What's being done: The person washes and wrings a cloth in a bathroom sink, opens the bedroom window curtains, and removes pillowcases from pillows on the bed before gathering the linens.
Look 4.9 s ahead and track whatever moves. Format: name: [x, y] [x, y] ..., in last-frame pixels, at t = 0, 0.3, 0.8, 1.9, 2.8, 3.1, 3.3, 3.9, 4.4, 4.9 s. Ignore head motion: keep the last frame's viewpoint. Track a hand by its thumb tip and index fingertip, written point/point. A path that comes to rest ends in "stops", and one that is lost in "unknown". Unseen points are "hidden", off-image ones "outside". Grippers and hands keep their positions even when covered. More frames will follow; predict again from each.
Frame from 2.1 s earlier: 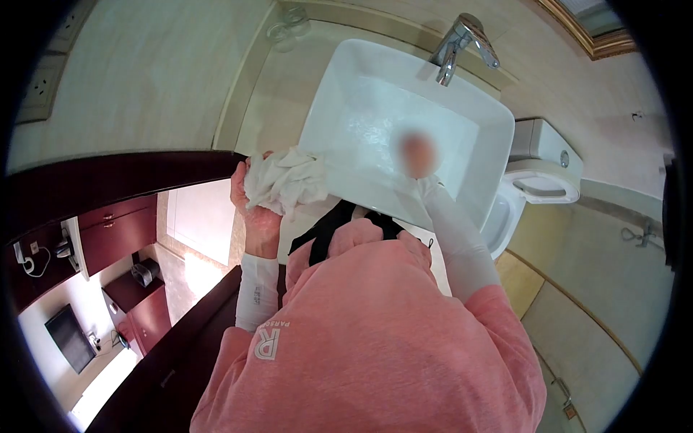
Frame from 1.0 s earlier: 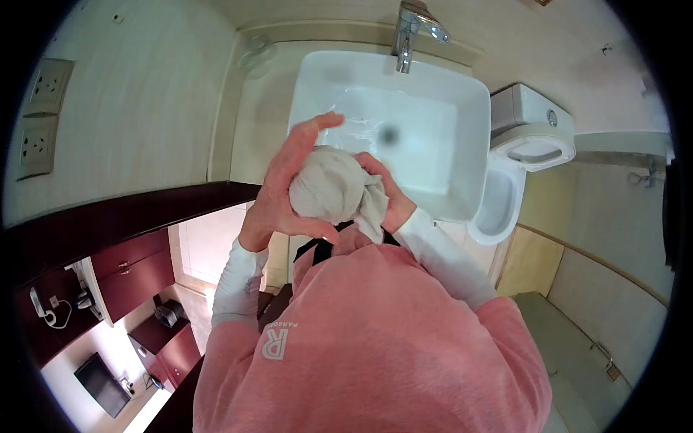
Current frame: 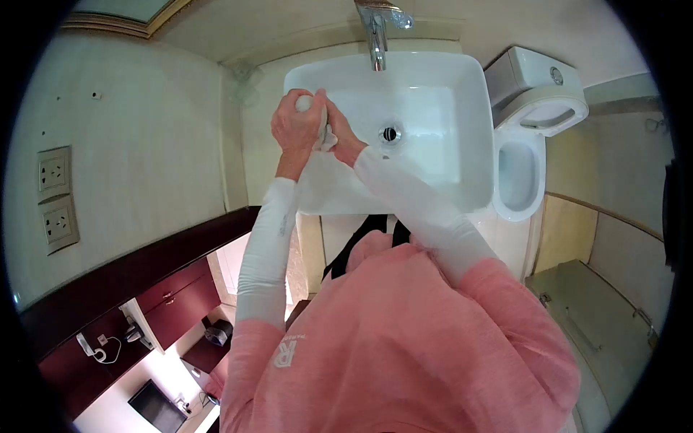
small white cleaning cloth: [315, 117] [314, 145] [299, 84] [285, 216] [241, 325] [223, 357] [212, 359] [166, 350] [181, 373] [196, 394]
left hand: [321, 99]/[309, 94] [326, 148]/[305, 98] [287, 60]/[281, 59] [239, 222]/[256, 210] [231, 330]/[231, 319] [217, 378]/[211, 375] [207, 377]/[200, 375] [169, 363]/[168, 355] [180, 380]/[181, 376] [194, 404]/[200, 400]
right hand: [326, 99]/[311, 104] [318, 123]/[298, 134] [316, 75]/[308, 87] [433, 99]/[425, 98] [252, 327]/[225, 318] [213, 332]/[225, 338] [203, 333]/[210, 335] [149, 345]/[153, 341] [175, 370]/[189, 369] [188, 390]/[194, 389]

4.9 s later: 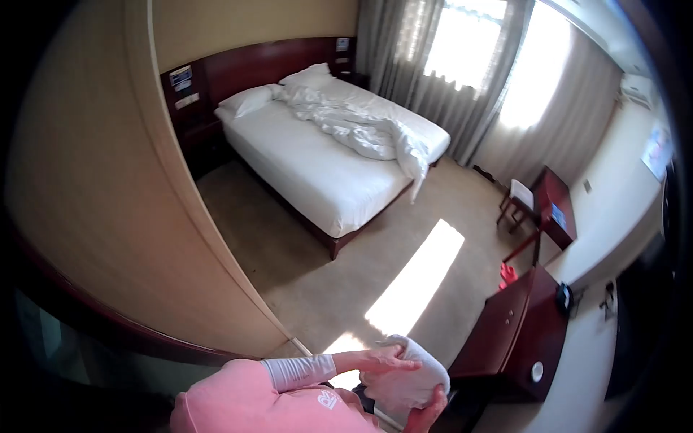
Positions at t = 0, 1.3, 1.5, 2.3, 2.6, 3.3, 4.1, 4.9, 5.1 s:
small white cleaning cloth: [409, 377] [470, 157] [481, 161] [496, 137] [507, 130] [476, 107] [476, 98] [465, 92] [465, 97]
silver patterned curtain: [460, 81] [460, 81] [460, 81] [460, 81] [460, 81] [460, 81] [478, 80] [479, 88] [483, 95]
left hand: [418, 367]/[416, 358] [471, 166]/[472, 170] [484, 162]/[484, 165] [476, 124]/[477, 126] [483, 118]/[482, 121] [474, 105]/[478, 106] [472, 94]/[474, 94] [462, 88]/[464, 89] [462, 93]/[463, 95]
right hand: [439, 391]/[433, 379] [490, 168]/[475, 166] [487, 166]/[478, 167] [496, 136]/[497, 136] [504, 129]/[505, 129] [501, 102]/[501, 97] [503, 82]/[501, 79] [548, 114]/[549, 110] [531, 123]/[532, 122]

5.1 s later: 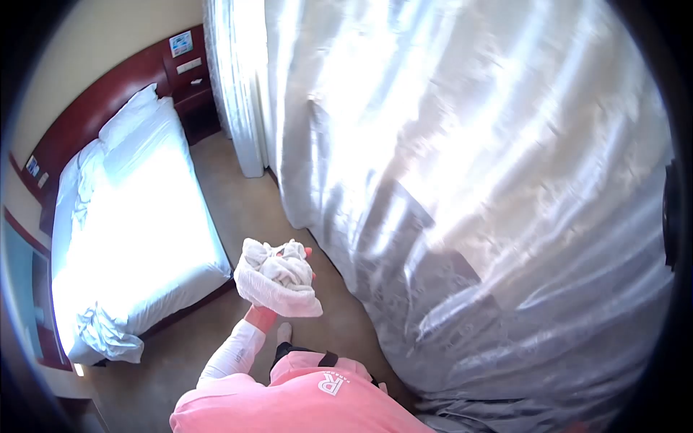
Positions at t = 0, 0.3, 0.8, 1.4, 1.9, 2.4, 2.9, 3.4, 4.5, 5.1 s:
small white cleaning cloth: [277, 278] [269, 259] [254, 284] [288, 267] [272, 234] [218, 212] [200, 174] [182, 146] [165, 83] [156, 69]
silver patterned curtain: [476, 206] [495, 184] [491, 197] [512, 366] [541, 346] [497, 260] hidden hidden hidden hidden
silver patterned curtain: [238, 87] [238, 87] [238, 87] [238, 87] [238, 87] [238, 87] [238, 87] [238, 87] [202, 17] [206, 23]
left hand: [272, 251]/[297, 245] [263, 234]/[292, 224] [246, 259]/[274, 249] [286, 243]/[322, 243] [257, 210]/[288, 207] [211, 190]/[239, 185] [187, 164]/[205, 149] [177, 141]/[185, 137] [159, 84]/[164, 83] [158, 66]/[156, 69]
right hand: [561, 423]/[573, 410] [448, 309]/[440, 282] [549, 218]/[552, 188] unknown

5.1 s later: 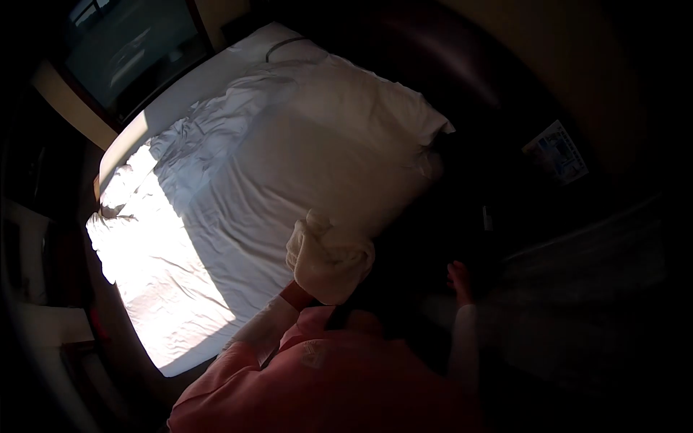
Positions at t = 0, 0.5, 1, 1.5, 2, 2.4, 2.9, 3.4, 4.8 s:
small white cleaning cloth: [328, 260] [386, 251] [412, 252] [366, 259] [305, 284] [348, 217] [488, 208] hidden [492, 214]
silver patterned curtain: [574, 303] [472, 426] outside stops
white remote control: [487, 219] [490, 220] [493, 222] [403, 227] [262, 37] [294, 42] [294, 42] hidden hidden
white pillow: [379, 119] [379, 119] [379, 119] [379, 119] [379, 119] [379, 119] [379, 119] [373, 109] [315, 201]
white pillowcase: [379, 119] [379, 119] [379, 119] [379, 119] [379, 119] [379, 119] [379, 119] [373, 110] [300, 181]
left hand: [352, 251]/[339, 250] [403, 211]/[398, 221] [429, 214]/[424, 218] [374, 223]/[367, 232] [314, 248]/[310, 250] [360, 209]/[353, 206] [450, 196]/[441, 194] [390, 229]/[384, 233] [305, 184]/[312, 179]
right hand: [449, 265]/[454, 260] [489, 246]/[499, 243] [484, 226]/[490, 225] [403, 230]/[404, 233] [280, 78]/[283, 78] [379, 194]/[363, 194] [487, 187]/[494, 182] [412, 105]/[411, 99] [360, 237]/[365, 230]

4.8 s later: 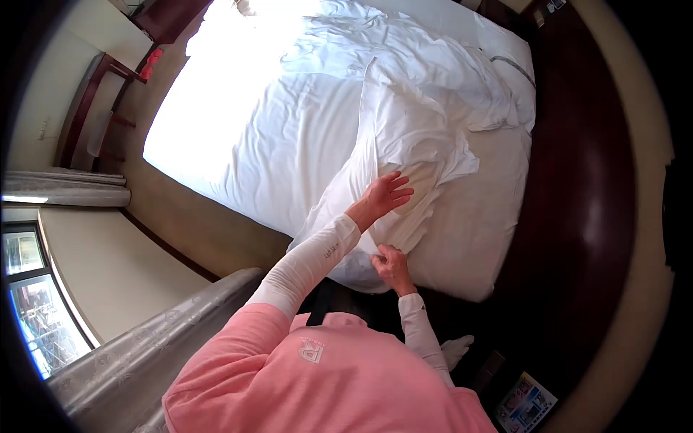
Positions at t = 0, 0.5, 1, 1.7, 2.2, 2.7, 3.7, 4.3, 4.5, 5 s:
small white cleaning cloth: [456, 351] [456, 351] [456, 351] [456, 351] [456, 351] [454, 347] [451, 339] [460, 326] [427, 359] [386, 353]
white pillow: [384, 184] [425, 233] [446, 277] [253, 162] [214, 151] [204, 125] [381, 119] stops
white pillowcase: [395, 157] [441, 222] [447, 272] [328, 217] [286, 171] [387, 250] [414, 257] [398, 251] [400, 247] [458, 303]
left hand: [395, 172]/[403, 174] [413, 289]/[433, 280] [461, 353]/[466, 315] [186, 413]/[110, 284] unknown
right hand: [373, 257]/[382, 258] [433, 285]/[466, 278] [538, 321]/[546, 307] [422, 265]/[412, 266] [419, 232]/[406, 223] [495, 334]/[490, 326] [461, 332]/[458, 346] [456, 332]/[466, 332] [427, 357]/[434, 363] [393, 371]/[395, 364]

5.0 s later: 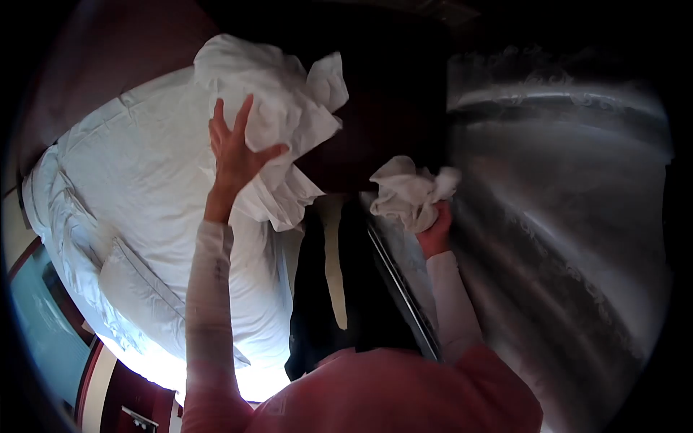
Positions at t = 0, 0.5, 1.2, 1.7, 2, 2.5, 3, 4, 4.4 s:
small white cleaning cloth: [412, 193] [440, 225] [426, 238] [356, 272] [362, 251] [383, 296] [475, 271] [414, 350] [336, 400]
white pillow: [146, 303] [146, 303] [146, 303] [146, 303] [165, 314] [119, 392] [113, 211] outside outside
white pillowcase: [271, 124] [334, 115] [264, 231] [279, 377] [280, 366] stops
left hand: [283, 148]/[252, 98] [428, 87]/[405, 54] [274, 262]/[258, 255] [237, 384]/[235, 383] [218, 371]/[226, 354] outside unknown
right hand: [441, 198]/[429, 185] [451, 244]/[463, 230] [465, 241]/[447, 229] [391, 263]/[369, 251] [392, 243]/[376, 231] [400, 291]/[396, 275] [489, 259]/[476, 239] [433, 317]/[411, 299] [344, 399]/[329, 380]

